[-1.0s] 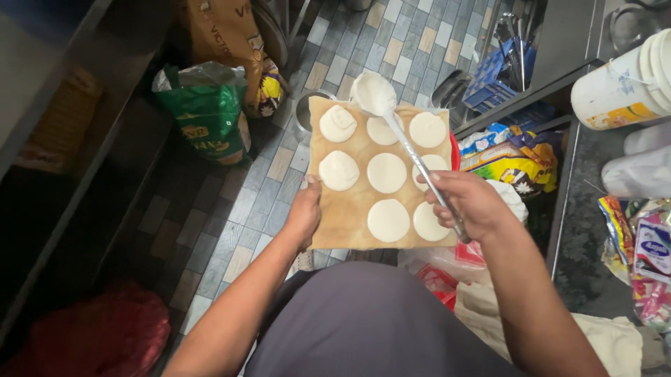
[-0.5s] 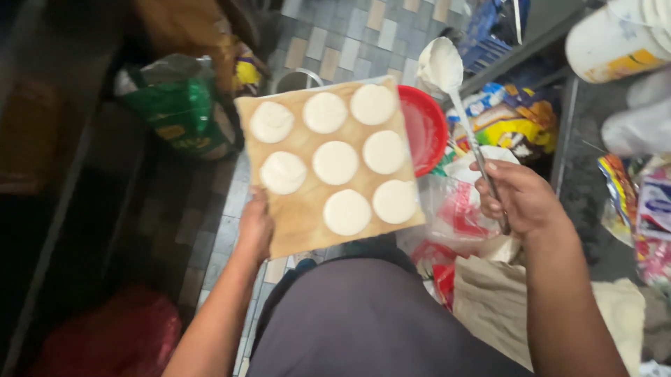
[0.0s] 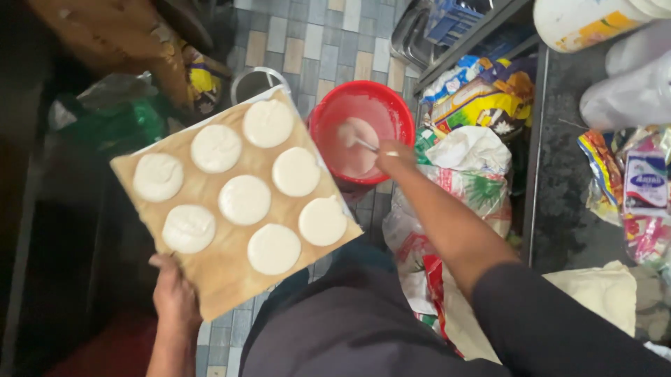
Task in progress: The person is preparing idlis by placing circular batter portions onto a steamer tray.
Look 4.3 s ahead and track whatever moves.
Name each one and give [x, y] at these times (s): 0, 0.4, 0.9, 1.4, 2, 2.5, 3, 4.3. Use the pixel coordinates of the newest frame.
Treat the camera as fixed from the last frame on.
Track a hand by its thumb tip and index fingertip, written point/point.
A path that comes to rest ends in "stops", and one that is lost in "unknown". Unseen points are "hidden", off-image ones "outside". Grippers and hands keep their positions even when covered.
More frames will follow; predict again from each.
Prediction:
cloth-lined idli steamer tray: [240, 201] [231, 200] [234, 174] [232, 184] [269, 178] [275, 187] [274, 186] [244, 197]
long metal ladle: [367, 146] [356, 155] [373, 156] [394, 184] [341, 256] [290, 298] [294, 296] [412, 169]
left hand: [158, 264]/[187, 260] [150, 261]/[183, 245] [146, 232]/[182, 215] [143, 241]/[184, 225] [181, 220]/[230, 207] [182, 222]/[231, 207] [182, 225]/[231, 208] [135, 258]/[185, 231]
right hand: [380, 158]/[382, 155] [356, 150]/[359, 151] [404, 169]/[399, 171] [408, 209]/[402, 205] [391, 311]/[380, 301] [348, 345]/[346, 324] [357, 347]/[351, 327] [426, 191]/[428, 200]

